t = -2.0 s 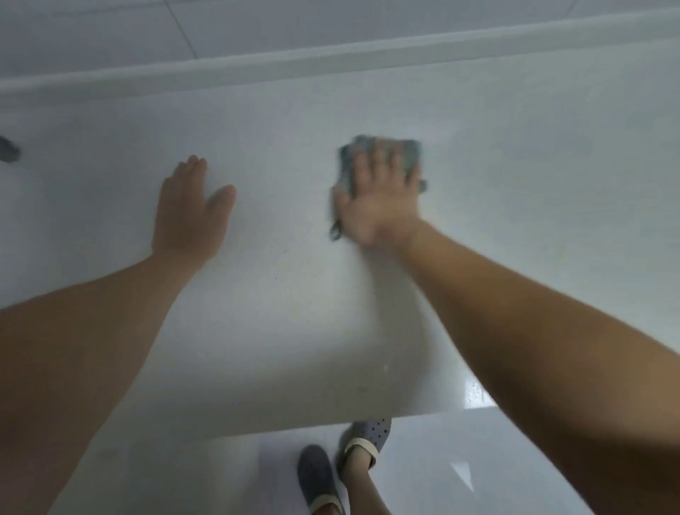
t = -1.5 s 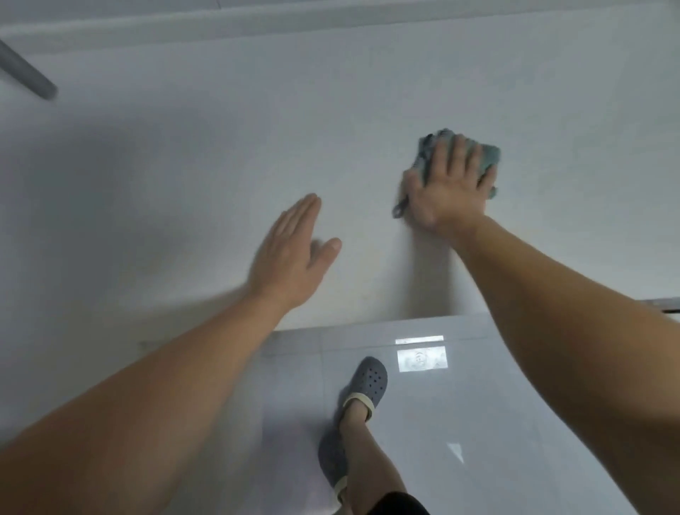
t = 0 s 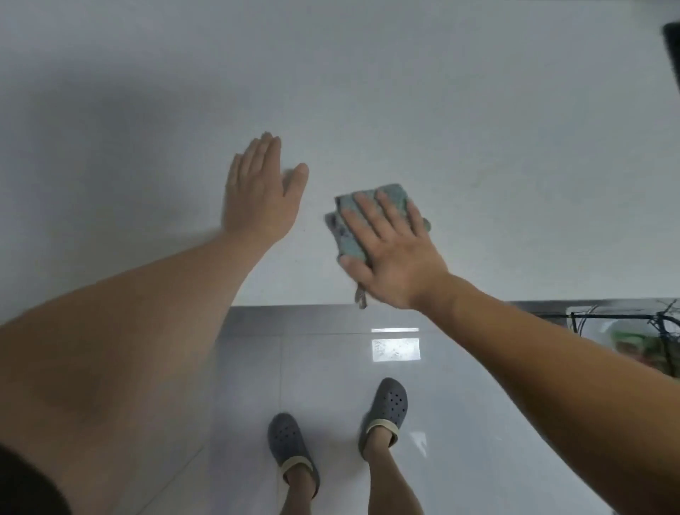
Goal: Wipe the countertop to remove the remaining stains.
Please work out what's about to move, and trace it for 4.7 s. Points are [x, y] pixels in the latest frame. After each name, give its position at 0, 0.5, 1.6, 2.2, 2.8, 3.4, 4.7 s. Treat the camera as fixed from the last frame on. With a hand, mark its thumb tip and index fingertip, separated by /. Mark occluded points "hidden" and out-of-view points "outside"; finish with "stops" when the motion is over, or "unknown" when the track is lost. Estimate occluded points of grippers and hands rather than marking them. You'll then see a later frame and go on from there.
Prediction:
gray-green cleaning cloth: [374, 221] [352, 120] [287, 30] [326, 51] [393, 97] [486, 154] [450, 221]
left hand: [296, 165]/[269, 140] [300, 167]/[267, 135] [301, 172]/[269, 134] [298, 174]/[269, 135] [295, 172]/[270, 134] [300, 173]/[270, 136] [394, 168]/[365, 136]
right hand: [346, 252]/[351, 202] [331, 152]/[328, 108] [258, 50]/[265, 16] [302, 82]/[301, 44] [372, 129]/[369, 86] [458, 162]/[466, 130] [414, 233]/[438, 189]

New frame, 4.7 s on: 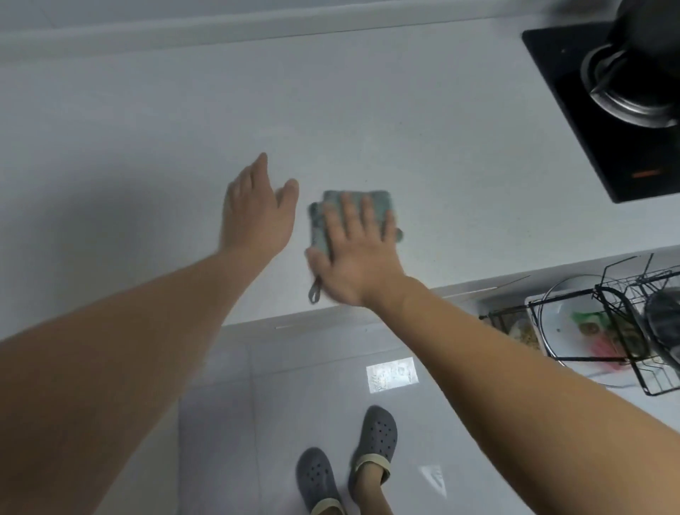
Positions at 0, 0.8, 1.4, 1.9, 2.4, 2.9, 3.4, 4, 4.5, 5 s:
gray-green cleaning cloth: [353, 223] [383, 78] [312, 51] [385, 44] [441, 60] [483, 97] [486, 149] [522, 193] [544, 175] [478, 90]
left hand: [289, 181]/[259, 156] [277, 158]/[254, 128] [278, 164]/[259, 137] [279, 163]/[258, 137] [279, 161]/[259, 135] [283, 161]/[260, 133] [282, 158]/[258, 133] [360, 209]/[342, 175] [415, 169]/[386, 136] [384, 118]/[354, 95]
right hand: [318, 239]/[338, 196] [350, 85]/[373, 61] [275, 57]/[298, 36] [348, 47]/[378, 32] [407, 67]/[435, 50] [448, 109]/[467, 83] [452, 164]/[467, 131] [485, 199]/[510, 171] [507, 183]/[530, 155] [448, 100]/[464, 76]

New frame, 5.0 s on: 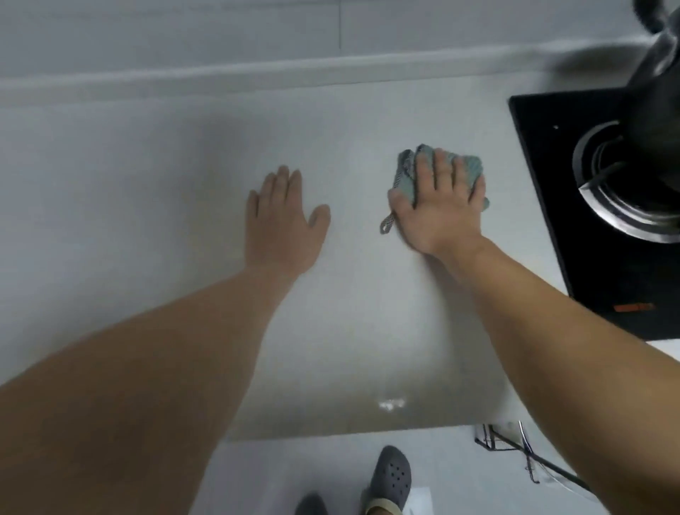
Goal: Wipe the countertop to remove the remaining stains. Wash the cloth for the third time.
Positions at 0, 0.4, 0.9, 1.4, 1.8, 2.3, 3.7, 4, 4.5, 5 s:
gray-green cleaning cloth: [438, 178] [408, 114] [442, 104] [425, 128] [412, 172] [447, 233] [433, 380] [386, 454] hidden hidden
left hand: [319, 207]/[290, 175] [320, 207]/[298, 172] [319, 208]/[299, 169] [320, 209]/[300, 173] [323, 209]/[304, 172] [349, 249]/[337, 209] [378, 391]/[372, 352] [348, 474]/[348, 429] unknown
right hand: [398, 190]/[426, 156] [372, 129]/[391, 97] [403, 114]/[428, 83] [396, 149]/[411, 108] [376, 195]/[395, 152] [407, 252]/[435, 206] [411, 408]/[406, 367] [425, 445]/[373, 411] unknown

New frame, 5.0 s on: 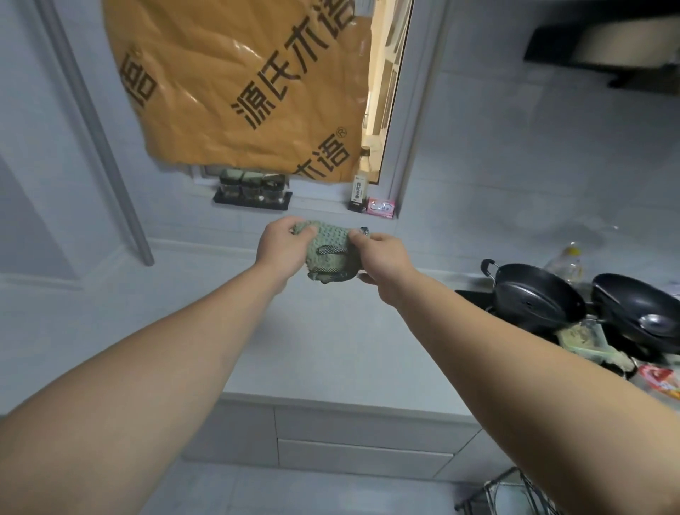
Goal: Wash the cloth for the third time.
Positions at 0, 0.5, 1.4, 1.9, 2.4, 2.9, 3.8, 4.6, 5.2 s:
gray-green cleaning cloth: [333, 253] [335, 252] [289, 281] [181, 305] [37, 393] outside outside outside outside
left hand: [315, 223]/[309, 224] [327, 226]/[322, 228] [290, 219]/[299, 228] [131, 267]/[134, 275] outside outside outside outside outside
right hand: [351, 232]/[352, 244] [364, 216]/[365, 223] [321, 261]/[309, 255] [223, 274]/[227, 265] [47, 358]/[65, 355] outside outside outside outside

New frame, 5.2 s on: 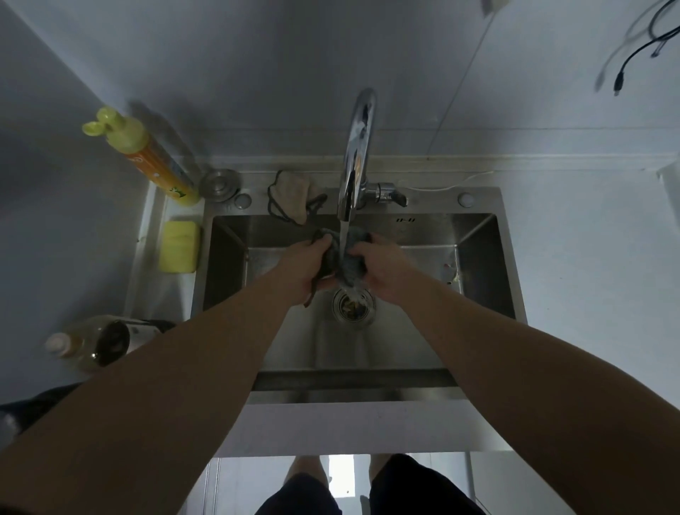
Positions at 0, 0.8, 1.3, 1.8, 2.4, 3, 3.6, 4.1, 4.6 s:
gray-green cleaning cloth: [343, 258] [340, 255] [339, 255] [336, 255] [341, 261] [336, 267] [332, 275] [351, 272] [355, 288]
left hand: [330, 238]/[338, 246] [331, 248]/[341, 245] [327, 240]/[330, 256] [327, 254]/[333, 259] [331, 243]/[349, 251] [326, 237]/[346, 254] [327, 259]/[331, 266] [343, 260]/[351, 256] [341, 272]/[352, 279]
right hand: [348, 252]/[344, 245] [334, 241]/[337, 248] [335, 231]/[339, 253] [337, 248]/[331, 243] [362, 233]/[359, 235] [389, 213]/[382, 212] [346, 242]/[333, 267] [343, 253]/[332, 257] [367, 237]/[361, 261]

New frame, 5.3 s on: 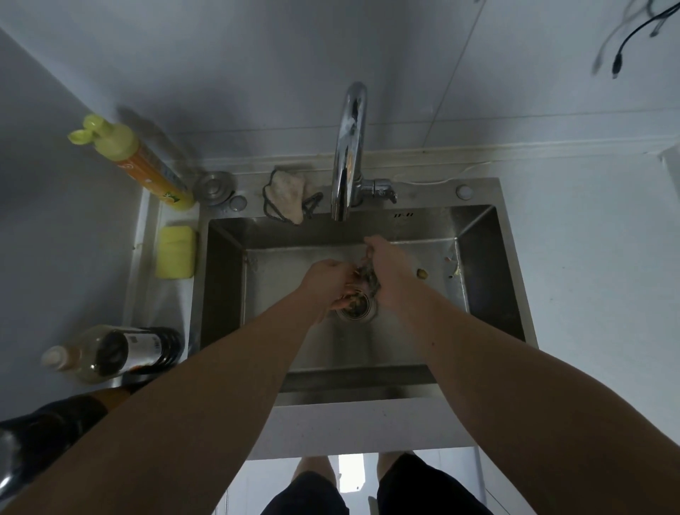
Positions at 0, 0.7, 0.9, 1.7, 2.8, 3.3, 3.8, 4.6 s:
gray-green cleaning cloth: [367, 276] [377, 285] [381, 282] [394, 273] [514, 277] [543, 282] [575, 287] [581, 270]
left hand: [355, 268]/[356, 272] [318, 260]/[319, 255] [328, 265]/[325, 256] [385, 252]/[377, 259] [495, 271]/[486, 262] [506, 285]/[512, 280] [519, 255]/[543, 246] [528, 240]/[540, 248]
right hand: [362, 243]/[365, 257] [363, 238]/[373, 262] [362, 247]/[360, 269] [401, 259]/[402, 264] [549, 208]/[536, 214] [571, 267]/[554, 257] [619, 270]/[608, 253] [639, 294]/[635, 285]

